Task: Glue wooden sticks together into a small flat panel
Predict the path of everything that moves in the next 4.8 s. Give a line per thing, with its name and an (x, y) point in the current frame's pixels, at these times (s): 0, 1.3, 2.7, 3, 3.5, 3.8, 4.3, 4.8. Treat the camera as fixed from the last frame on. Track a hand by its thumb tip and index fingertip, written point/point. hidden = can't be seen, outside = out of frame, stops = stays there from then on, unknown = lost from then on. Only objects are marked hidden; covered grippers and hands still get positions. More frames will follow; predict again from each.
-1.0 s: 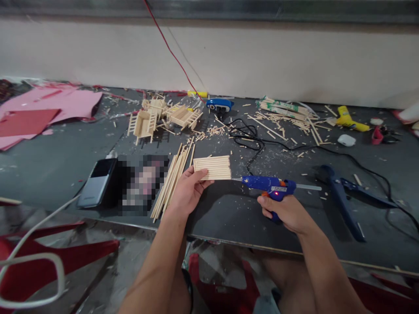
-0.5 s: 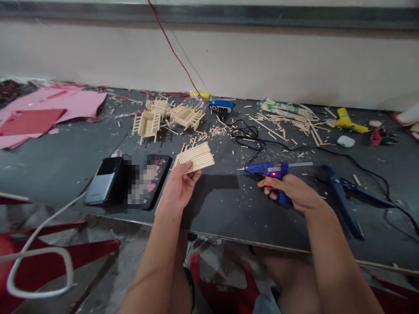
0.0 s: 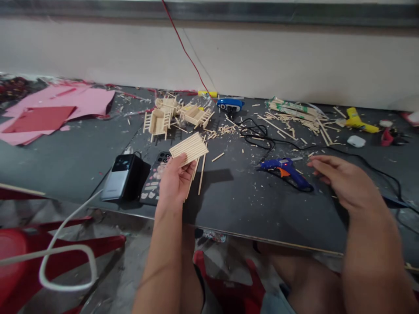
flat wooden stick panel: (189, 149) (223, 163) (243, 179) stops
left hand: (186, 155)/(184, 152) (221, 166)/(217, 160) (240, 178)/(237, 174) stops
right hand: (309, 161)/(307, 160) (261, 184)/(257, 180) (265, 184)/(262, 177) (264, 184)/(261, 178) (263, 183)/(261, 178) (264, 182)/(261, 179) stops

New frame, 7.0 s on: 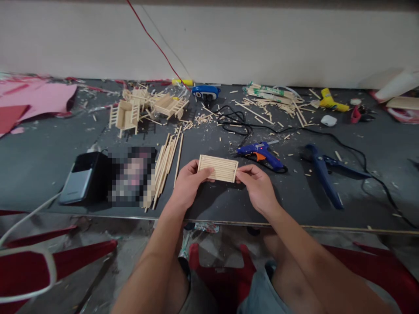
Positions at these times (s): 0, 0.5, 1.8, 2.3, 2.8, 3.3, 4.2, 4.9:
left hand: (214, 169)/(211, 166) (215, 170)/(212, 166) (216, 173)/(212, 166) (218, 176)/(212, 169) (217, 175)/(211, 168) (219, 177)/(213, 169) (213, 173)/(211, 166) (217, 176)/(214, 173)
right hand: (236, 173)/(237, 172) (236, 173)/(237, 172) (239, 172)/(237, 169) (240, 175)/(239, 174) (239, 174)/(237, 171) (244, 173)/(240, 170) (245, 172)/(243, 165) (224, 184)/(222, 182)

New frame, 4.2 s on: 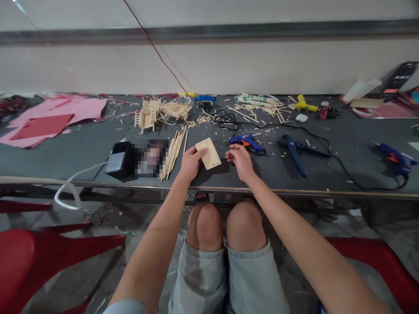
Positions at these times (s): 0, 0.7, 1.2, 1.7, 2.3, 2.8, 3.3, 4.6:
flat wooden stick panel: (208, 154) (212, 156) (217, 150) (216, 152) (216, 157) stops
dark blue pipe cutter: (294, 149) (294, 149) (294, 149) (294, 149) (294, 149) (294, 149) (295, 151) (251, 158)
long wooden stick: (185, 147) (185, 147) (185, 147) (185, 147) (190, 152) (200, 152) (200, 154) (217, 163)
left hand: (208, 149)/(207, 147) (211, 152)/(209, 153) (211, 150)/(211, 152) (189, 150)/(191, 148) (188, 160)/(188, 160) (193, 161)/(195, 163) (194, 162)/(196, 164) (209, 176)/(215, 161)
right hand: (231, 151)/(231, 147) (216, 159)/(215, 159) (221, 153)/(219, 154) (221, 154)/(219, 155) (221, 153)/(222, 154) (266, 133)/(263, 139) (291, 158)/(302, 148) (252, 169)/(251, 169)

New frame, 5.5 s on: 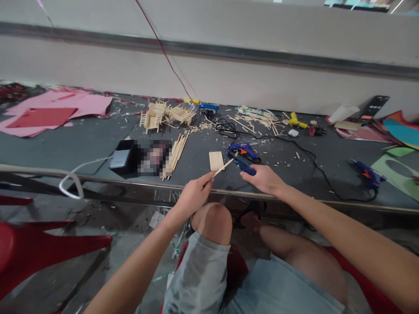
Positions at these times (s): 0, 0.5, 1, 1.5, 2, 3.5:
dark blue pipe cutter: (244, 165) (250, 162) (237, 171) (235, 171) (233, 171) (231, 170)
long wooden stick: (215, 174) (194, 160) (199, 163) (195, 167) (194, 169) (197, 173)
left hand: (212, 180)/(219, 173) (199, 159)/(197, 161) (205, 163)/(199, 162) (205, 165)/(201, 165) (206, 166)/(202, 166) (209, 168)/(206, 168)
right hand: (242, 171)/(249, 178) (244, 169)/(246, 175) (232, 178)/(234, 184) (231, 178)/(234, 185) (229, 179)/(233, 186) (227, 177)/(235, 188)

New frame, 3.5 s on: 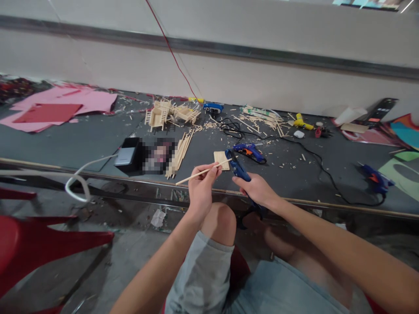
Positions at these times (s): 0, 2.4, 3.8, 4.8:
dark blue pipe cutter: (238, 170) (285, 163) (244, 171) (256, 163)
long wooden stick: (204, 172) (195, 145) (211, 181) (224, 186)
left hand: (216, 167)/(212, 168) (196, 155)/(196, 155) (207, 188)/(209, 192) (228, 184)/(231, 191)
right hand: (233, 178)/(241, 189) (279, 166)/(286, 175) (241, 180)/(247, 185) (245, 170)/(246, 175)

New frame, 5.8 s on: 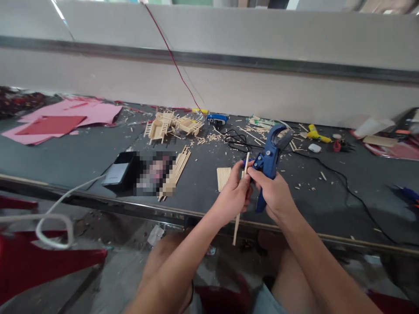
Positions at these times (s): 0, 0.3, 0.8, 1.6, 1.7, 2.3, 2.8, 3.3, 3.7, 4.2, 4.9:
dark blue pipe cutter: (269, 160) (262, 163) (253, 174) (262, 175) (260, 178) (252, 183) (251, 183) (278, 178) (305, 171) (292, 172) (308, 168)
long wooden stick: (242, 196) (235, 180) (228, 171) (233, 167) (227, 171) (223, 174) (213, 177) (233, 173) (259, 164) (263, 166) (284, 168)
long wooden stick: hidden hidden hidden (232, 181) (232, 181) (222, 176) (212, 179) (231, 173) (258, 166) (262, 169) (283, 171)
left hand: (252, 172)/(249, 164) (239, 158)/(242, 161) (223, 150)/(208, 141) (223, 157)/(210, 146) (222, 157)/(208, 146) (208, 153)/(207, 148) (195, 153)/(197, 152) (200, 159)/(203, 157) (225, 157)/(227, 162) (244, 174)/(246, 172) (260, 188)/(264, 185)
right hand: (248, 168)/(248, 168) (242, 170)/(242, 168) (237, 185)/(237, 183) (244, 186)/(246, 186) (243, 189)/(245, 188) (241, 195)/(242, 194) (232, 193)/(233, 191) (248, 176)/(254, 174) (278, 164)/(284, 163) (276, 164)/(274, 170) (280, 168)/(284, 169)

